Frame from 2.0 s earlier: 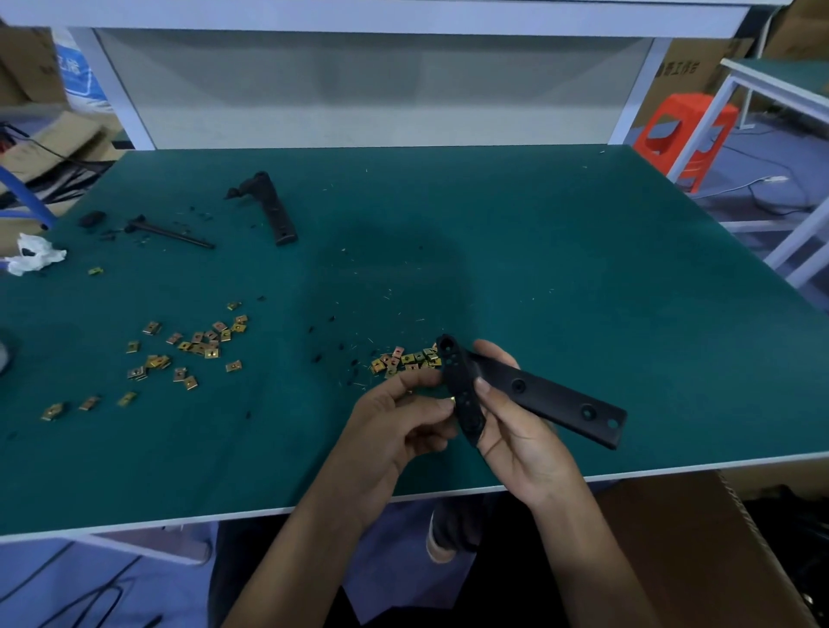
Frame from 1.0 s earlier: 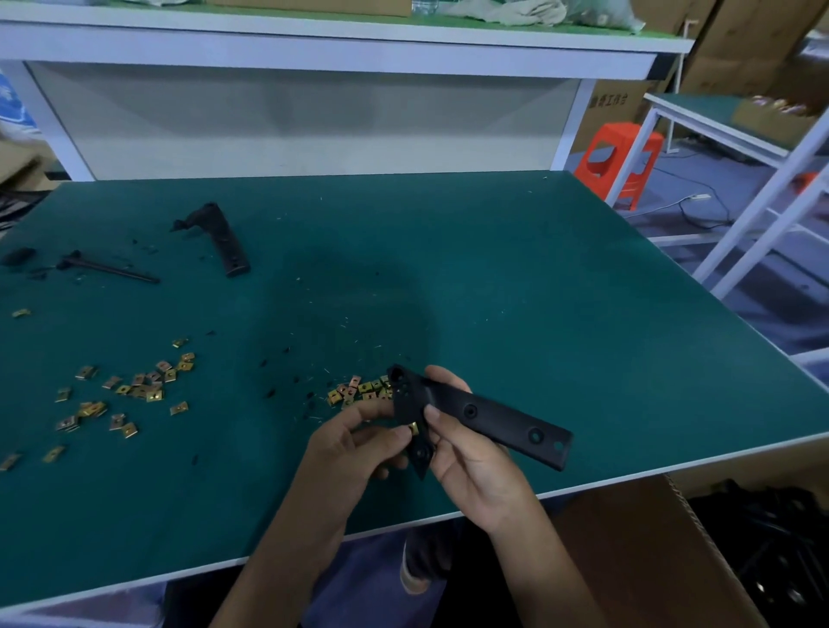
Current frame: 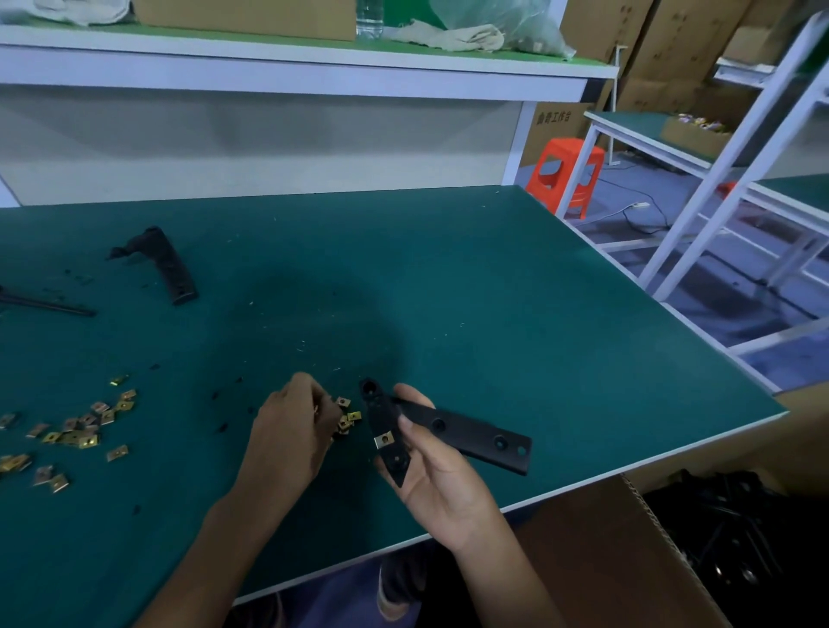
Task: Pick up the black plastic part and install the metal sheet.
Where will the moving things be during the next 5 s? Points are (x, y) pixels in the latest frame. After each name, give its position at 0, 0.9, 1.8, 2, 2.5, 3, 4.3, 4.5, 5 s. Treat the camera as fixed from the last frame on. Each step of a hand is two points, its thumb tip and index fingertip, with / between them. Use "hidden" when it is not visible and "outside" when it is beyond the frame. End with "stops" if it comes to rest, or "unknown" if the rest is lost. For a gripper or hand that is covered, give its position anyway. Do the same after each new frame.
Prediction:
black L-shaped plastic part: (438, 426) (432, 429) (421, 433) (420, 433) (427, 433) (415, 438) (424, 434) (449, 430) (440, 427)
small brass metal clip: (383, 440) (371, 449) (345, 464) (344, 469) (350, 463) (334, 473) (335, 465) (295, 475) (190, 458)
small brass metal clip: hidden hidden (341, 423) (339, 425) (344, 419) (331, 416) (347, 418) (386, 401) (374, 403)
left hand: (329, 401)/(320, 411) (349, 436)/(359, 427) (341, 435)/(346, 427) (341, 437)/(338, 426) (339, 425)/(334, 413) (335, 425)/(327, 412) (362, 469)/(366, 482) (316, 474)/(319, 485) (186, 457)/(169, 461)
right hand: (392, 424)/(387, 391) (389, 427)/(381, 394) (371, 435)/(368, 398) (369, 438)/(367, 400) (379, 437)/(376, 395) (363, 447)/(365, 404) (372, 439)/(371, 399) (400, 427)/(398, 395) (398, 423)/(393, 391)

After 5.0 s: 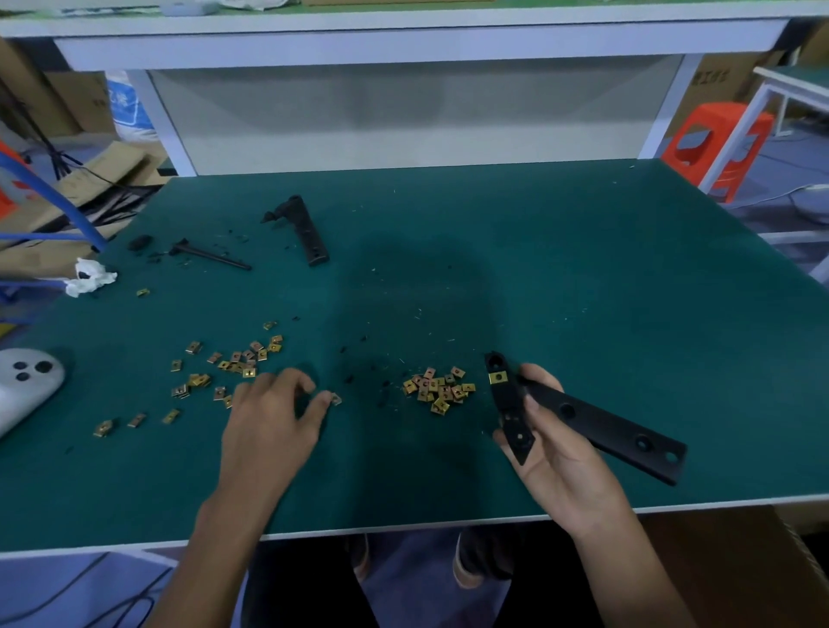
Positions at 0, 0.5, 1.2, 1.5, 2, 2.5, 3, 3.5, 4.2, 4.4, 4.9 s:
small brass metal clip: (334, 399) (316, 394) (289, 386) (289, 386) (289, 386) (289, 386) (289, 386) (289, 386) hidden hidden hidden
small brass metal clip: (497, 377) (496, 378) (492, 378) (491, 379) (493, 379) (488, 384) (476, 388) (480, 388) (497, 376) stops
small brass metal clip: hidden hidden hidden hidden (495, 428) (488, 422) (490, 426) (493, 429) (289, 406) (243, 401) (243, 401)
left hand: (321, 398)/(308, 400) (342, 391)/(353, 377) (405, 378)/(398, 377) (414, 370)/(425, 362) (486, 428)/(504, 420) (489, 418)/(499, 439) (497, 417)/(490, 456) (484, 420)/(494, 452) (291, 386)/(278, 369) (385, 392)/(380, 372) (381, 379)/(384, 372)
right hand: (520, 401)/(518, 368) (518, 402)/(517, 371) (515, 401)/(513, 369) (513, 401)/(514, 369) (516, 397)/(510, 367) (512, 405)/(508, 369) (502, 403)/(499, 372) (506, 407)/(505, 372) (519, 396)/(519, 366) stops

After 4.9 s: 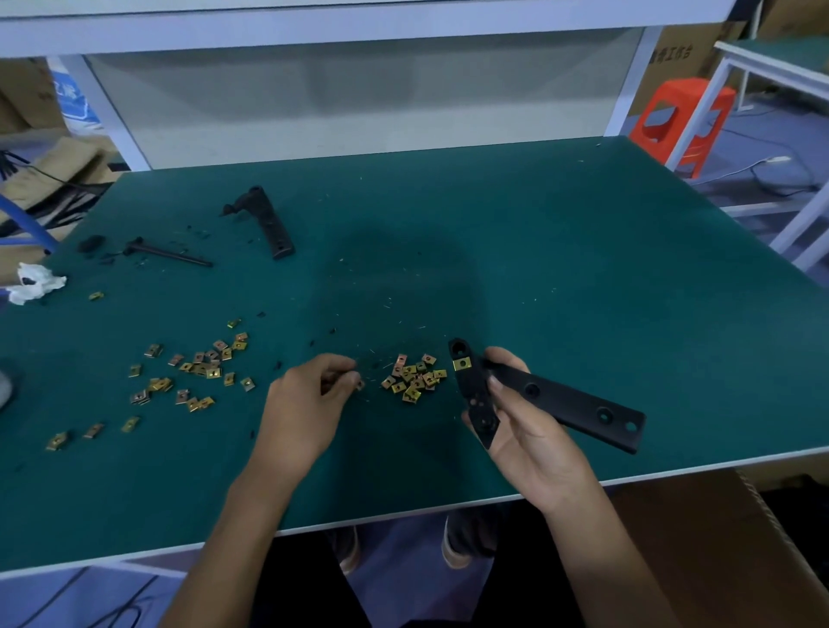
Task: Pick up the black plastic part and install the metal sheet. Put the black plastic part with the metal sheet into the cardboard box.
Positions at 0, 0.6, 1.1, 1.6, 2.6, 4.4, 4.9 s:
black L-shaped plastic part: (267, 218) (267, 218) (267, 218) (267, 218) (267, 218) (267, 218) (344, 257)
small brass metal clip: (359, 383) (247, 383) stops
left hand: (350, 371)/(353, 364) (400, 357)/(407, 348) (409, 375)/(421, 370) (458, 420)/(466, 397) (466, 416)/(457, 398) unknown

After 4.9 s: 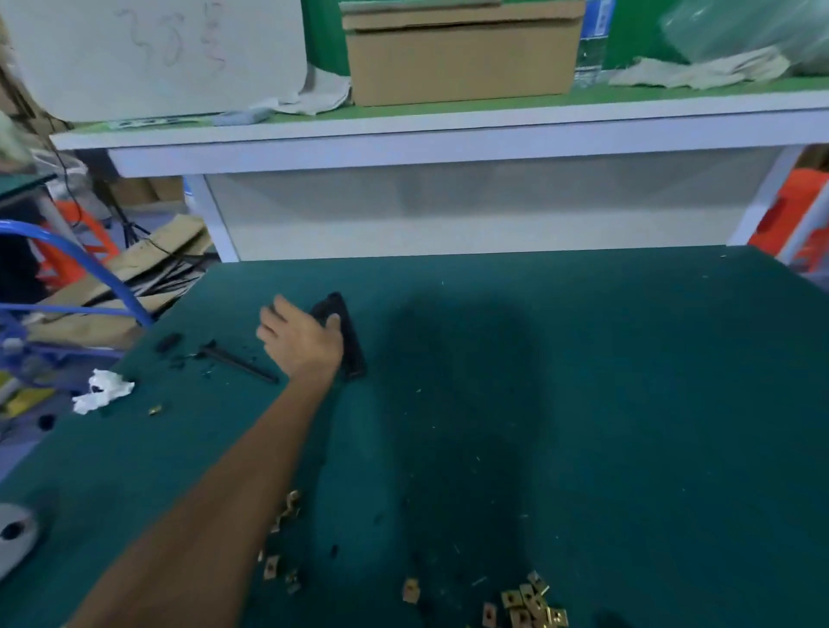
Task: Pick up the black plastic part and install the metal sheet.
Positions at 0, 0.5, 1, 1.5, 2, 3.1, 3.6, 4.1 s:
black L-shaped plastic part: (445, 436) (609, 572) outside outside outside outside outside outside

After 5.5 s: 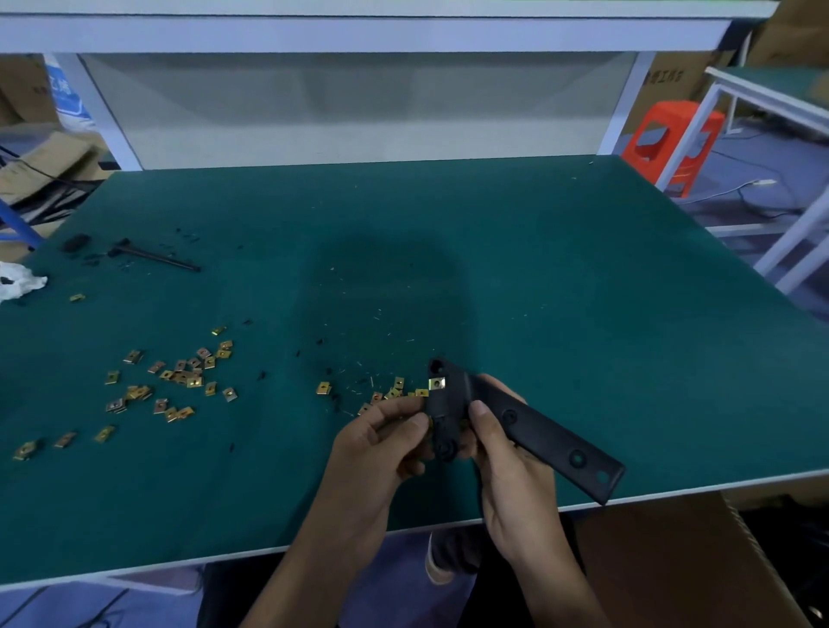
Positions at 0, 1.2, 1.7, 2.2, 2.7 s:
black L-shaped plastic part: (510, 418) (504, 417) (506, 417) (490, 429) (807, 573)
small brass metal clip: (437, 383) (426, 398) (429, 399) (420, 398) (696, 472)
small brass metal clip: (427, 420) (431, 440) (441, 445) (564, 482) (684, 518)
left hand: (421, 423)/(427, 409) (426, 440)/(425, 410) (437, 445)/(433, 406) (448, 439)/(441, 435) (468, 462)/(463, 462)
right hand: (475, 403)/(479, 380) (464, 408)/(462, 387) (467, 411)/(455, 396) (465, 416)/(478, 385) (753, 529)/(710, 506)

